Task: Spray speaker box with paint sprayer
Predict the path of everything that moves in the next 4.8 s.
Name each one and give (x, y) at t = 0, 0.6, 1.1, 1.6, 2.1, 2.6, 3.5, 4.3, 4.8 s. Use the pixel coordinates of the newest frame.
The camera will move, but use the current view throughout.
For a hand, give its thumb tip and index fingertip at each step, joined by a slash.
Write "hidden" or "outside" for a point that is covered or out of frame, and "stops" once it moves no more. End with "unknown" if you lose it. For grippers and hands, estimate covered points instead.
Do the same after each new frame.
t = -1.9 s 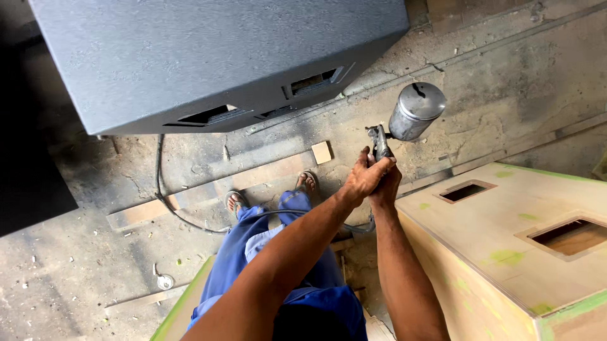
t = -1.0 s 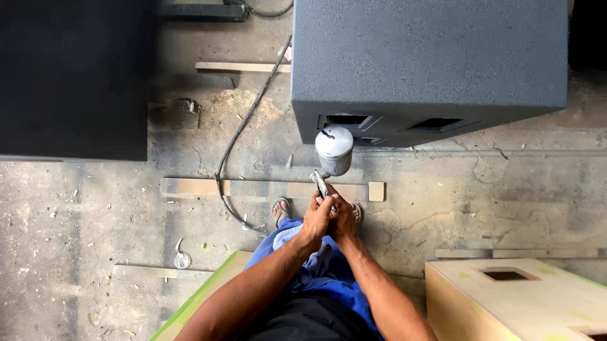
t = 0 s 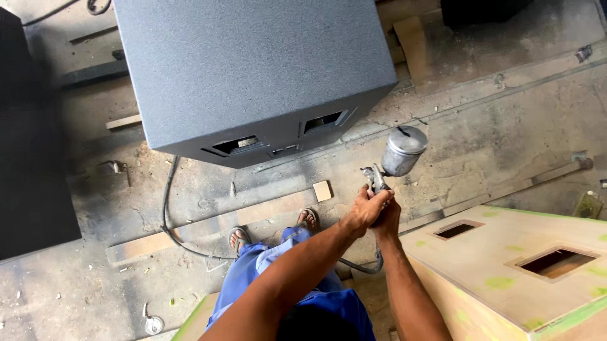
metal paint spray gun with cup: (392, 168) (346, 175) (226, 194) (284, 183) (393, 172) (383, 174) (236, 188) (422, 165) (375, 175)
left hand: (396, 193)/(369, 186) (357, 205)/(336, 199) (239, 221)/(236, 220) (290, 214)/(276, 208) (406, 207)/(375, 193) (392, 214)/(365, 201) (250, 224)/(244, 220) (435, 203)/(398, 186) (382, 217)/(357, 202)
right hand: (353, 191)/(350, 185) (312, 210)/(310, 203) (218, 229)/(222, 220) (280, 216)/(282, 199) (369, 198)/(376, 198) (348, 211)/(357, 204) (239, 229)/(244, 210) (380, 204)/(387, 191) (347, 216)/(355, 201)

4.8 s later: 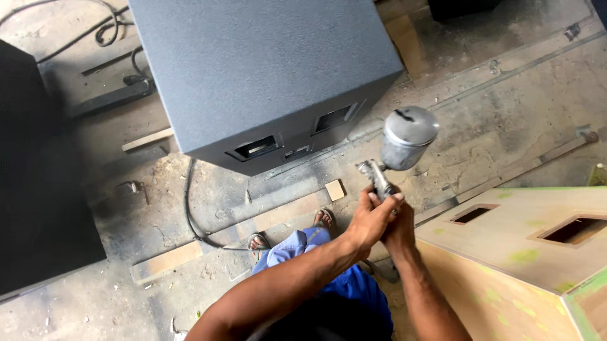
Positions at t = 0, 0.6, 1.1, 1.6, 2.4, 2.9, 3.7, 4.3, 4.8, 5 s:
metal paint spray gun with cup: (395, 158) (242, 196) (337, 164) (449, 144) (319, 176) (250, 189) (468, 140) (375, 162) (215, 196) (269, 172)
left hand: (409, 193)/(380, 186) (263, 234)/(255, 224) (359, 200)/(336, 194) (461, 182)/(424, 171) (331, 221)/(317, 208) (273, 235)/(264, 218) (481, 185)/(439, 170) (382, 216)/(361, 197) (245, 254)/(240, 228) (294, 235)/(286, 209)
right hand: (371, 202)/(376, 187) (251, 241)/(249, 219) (327, 208)/(334, 195) (397, 186)/(402, 176) (315, 223)/(318, 207) (254, 241)/(250, 224) (409, 185)/(414, 173) (354, 211)/(359, 195) (230, 254)/(224, 225) (275, 232)/(272, 210)

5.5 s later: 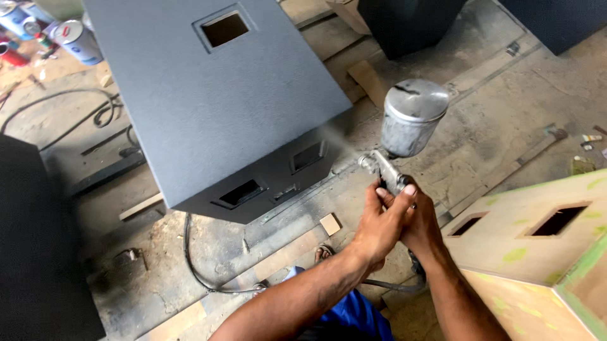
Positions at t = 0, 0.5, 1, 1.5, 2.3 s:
metal paint spray gun with cup: (400, 142) (417, 119) (191, 205) (151, 222) (7, 229)
left hand: (421, 183)/(389, 178) (431, 162)/(400, 160) (218, 264)/(213, 239) (170, 301)/(162, 264) outside/(5, 277)
right hand: (380, 190)/(392, 183) (392, 167)/(395, 167) (202, 261)/(201, 242) (152, 289)/(157, 262) outside

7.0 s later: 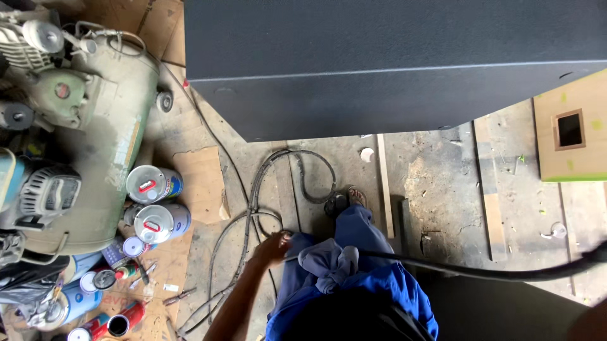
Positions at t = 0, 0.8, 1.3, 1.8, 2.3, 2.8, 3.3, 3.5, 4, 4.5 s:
metal paint spray gun with cup: hidden (240, 76) (237, 72) (400, 73) (583, 84) outside outside outside (601, 45) (346, 45)
black air hose: (379, 255) (242, 224) (211, 210) (299, 212) (496, 231) (579, 226) outside outside (533, 221) (380, 221)
left hand: (288, 249)/(284, 236) (292, 176)/(292, 160) (273, 158)/(285, 148) (396, 179)/(400, 178) (530, 180)/(526, 182) outside outside outside (561, 149)/(559, 155) (362, 157)/(369, 148)

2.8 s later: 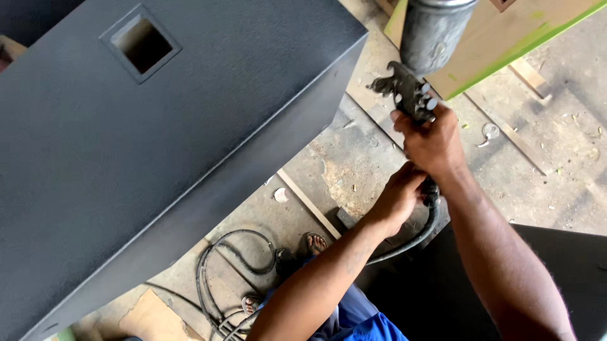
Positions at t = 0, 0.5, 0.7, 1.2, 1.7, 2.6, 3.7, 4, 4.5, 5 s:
metal paint spray gun with cup: (420, 64) (451, 16) (411, 38) (212, 179) outside outside (375, 38) outside (349, 28) (118, 185)
black air hose: (413, 244) (432, 205) (414, 233) outside outside outside (370, 250) (400, 180) (365, 240) outside
left hand: (429, 170)/(432, 166) (452, 124)/(455, 126) (419, 148)/(427, 146) (279, 273)/(297, 260) outside outside (379, 152)/(389, 152) (417, 102)/(424, 106) (362, 148)/(375, 149) (215, 272)/(223, 267)
right hand: (395, 114)/(400, 117) (424, 62)/(434, 61) (390, 91)/(396, 94) (225, 236)/(232, 231) outside outside (349, 101)/(353, 100) (394, 34)/(406, 22) (335, 90)/(339, 88) (144, 243)/(146, 221)

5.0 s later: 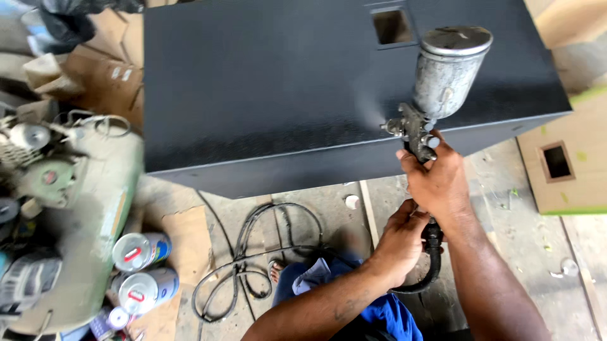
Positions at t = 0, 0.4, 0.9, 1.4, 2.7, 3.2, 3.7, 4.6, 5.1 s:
metal paint spray gun with cup: (432, 104) (244, 122) (87, 140) (204, 114) outside outside (512, 65) (134, 99) (162, 74)
black air hose: (425, 282) (302, 291) (203, 282) (275, 271) (553, 225) (571, 205) (473, 235) (227, 248) (257, 231)
left hand: (428, 206)/(432, 207) (281, 218)/(290, 218) (153, 228)/(167, 214) (250, 204)/(263, 195) outside outside (489, 165)/(493, 164) (186, 191)/(202, 188) (220, 172)/(229, 174)
right hand: (403, 153)/(412, 140) (240, 177)/(249, 150) (99, 192)/(111, 172) (199, 167)/(214, 138) outside outside (472, 109)/(482, 104) (141, 154)/(155, 149) (167, 131)/(180, 124)

